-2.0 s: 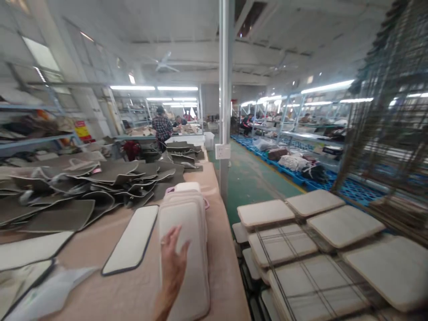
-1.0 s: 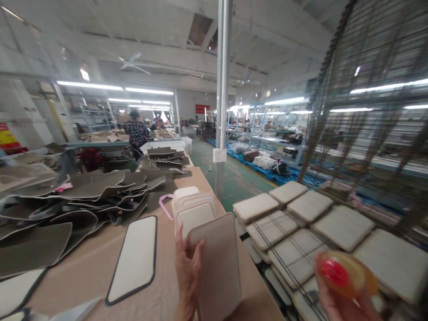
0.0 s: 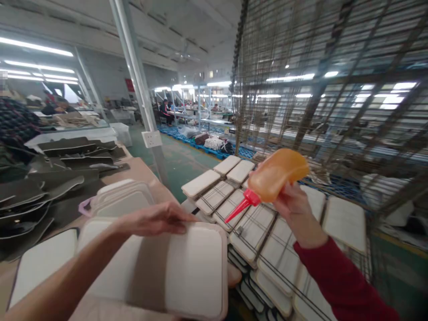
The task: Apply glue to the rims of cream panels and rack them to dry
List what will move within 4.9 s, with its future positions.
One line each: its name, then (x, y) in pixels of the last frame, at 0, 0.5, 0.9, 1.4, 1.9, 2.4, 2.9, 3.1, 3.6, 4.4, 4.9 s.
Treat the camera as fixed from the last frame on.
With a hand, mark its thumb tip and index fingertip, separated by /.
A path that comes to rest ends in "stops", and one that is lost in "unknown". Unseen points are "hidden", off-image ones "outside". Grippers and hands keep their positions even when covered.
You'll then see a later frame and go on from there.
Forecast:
cream rounded panel: (152, 269) (149, 292) (140, 293) (133, 289) (134, 282) (127, 275) (124, 272) (124, 272) (120, 274) (123, 270) (131, 269)
amber glue bottle with red nozzle: (276, 175) (264, 186) (252, 188) (247, 188) (253, 185) (251, 184) (248, 186) (247, 188) (245, 195) (247, 202) (251, 200)
left hand: (189, 231)/(203, 230) (191, 249)/(207, 243) (183, 248)/(202, 246) (176, 246)/(198, 246) (174, 231)/(190, 234) (170, 221)/(181, 226) (164, 218)/(176, 223) (162, 218)/(177, 220) (157, 220)/(172, 219) (150, 219)/(168, 211) (147, 215)/(162, 204)
right hand: (282, 183)/(276, 162) (270, 196)/(260, 169) (257, 198)/(243, 167) (253, 197)/(240, 167) (256, 194)/(252, 169) (254, 191)/(256, 169) (249, 193)/(250, 172) (248, 195)/(248, 173) (247, 203)/(242, 175) (248, 211)/(243, 177) (248, 207)/(255, 183)

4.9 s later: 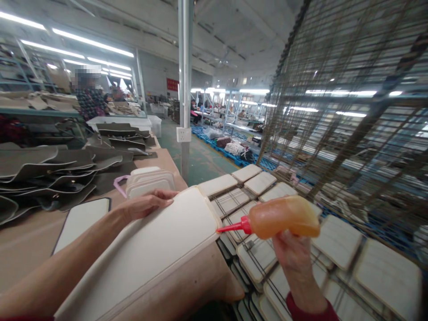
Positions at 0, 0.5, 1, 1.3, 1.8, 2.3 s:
cream rounded panel: (154, 250) (171, 246) (189, 249) (197, 252) (205, 257) (201, 253)
amber glue bottle with red nozzle: (282, 218) (283, 216) (288, 217) (294, 218) (304, 224) (302, 227)
left hand: (174, 204)/(187, 198) (181, 205)/(190, 196) (193, 206)/(197, 196) (199, 207)/(203, 197) (206, 205)/(209, 196) (204, 200)/(206, 192)
right hand: (280, 225)/(289, 201) (279, 221)/(292, 207) (286, 221)/(297, 211) (294, 223)/(300, 214) (308, 230)/(307, 218) (308, 235)/(302, 211)

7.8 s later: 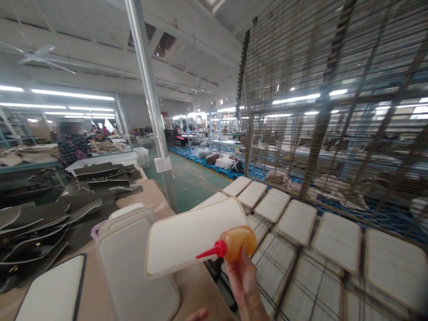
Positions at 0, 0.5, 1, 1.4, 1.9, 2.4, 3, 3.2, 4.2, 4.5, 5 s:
cream rounded panel: (196, 235) (194, 243) (167, 252) (151, 269) (147, 275) (142, 276) (139, 275) (140, 272) (151, 265) (163, 267) (169, 270)
amber glue bottle with red nozzle: (237, 243) (236, 254) (279, 228) (272, 211) (272, 218) (276, 226) (277, 234) (277, 235) (280, 237) (276, 235) (271, 232)
right hand: (245, 243)/(236, 234) (244, 253)/(237, 246) (283, 233)/(284, 221) (272, 217)/(280, 208) (273, 225)/(280, 211) (276, 235)/(278, 209) (278, 246)/(277, 212) (278, 247)/(275, 213) (276, 244)/(287, 227) (271, 238)/(281, 230) (267, 238)/(278, 225)

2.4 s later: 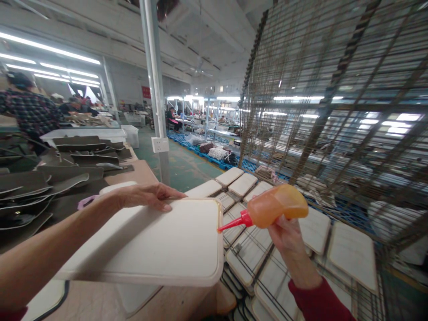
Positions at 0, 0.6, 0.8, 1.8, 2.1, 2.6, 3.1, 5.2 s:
cream rounded panel: (151, 241) (147, 240) (147, 238) (155, 234) (165, 237) (171, 240) (175, 238) (180, 227)
amber glue bottle with red nozzle: (276, 206) (277, 212) (277, 213) (278, 216) (274, 214) (269, 212) (267, 213) (254, 225)
left hand: (174, 210)/(192, 203) (168, 208)/(186, 203) (167, 208)/(185, 202) (167, 206)/(183, 195) (170, 209)/(183, 198) (177, 209)/(185, 198) (179, 206)/(186, 197) (185, 191)/(188, 187)
right hand: (277, 213)/(278, 193) (278, 221)/(277, 195) (279, 221)/(275, 196) (274, 220)/(284, 208) (270, 216)/(279, 210) (267, 215)/(276, 206) (263, 216)/(271, 208) (250, 232)/(255, 218)

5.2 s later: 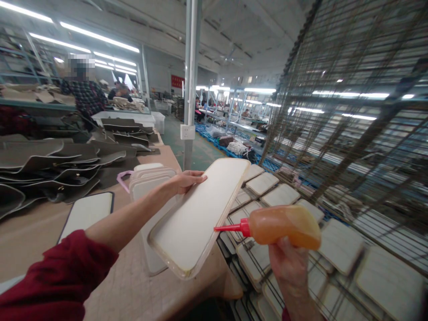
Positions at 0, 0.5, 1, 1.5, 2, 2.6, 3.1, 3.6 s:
cream rounded panel: (203, 212) (201, 207) (198, 199) (203, 213) (201, 207) (206, 215) (223, 222) (238, 231)
amber glue bottle with red nozzle: (284, 226) (277, 232) (271, 237) (271, 191) (244, 229) (245, 234) (281, 243) (301, 250)
left hand: (211, 180)/(213, 176) (209, 175)/(211, 173) (204, 170)/(203, 168) (209, 180)/(206, 173) (203, 185)/(205, 170) (212, 194)/(213, 175) (229, 198)/(225, 179) (244, 207)/(238, 186)

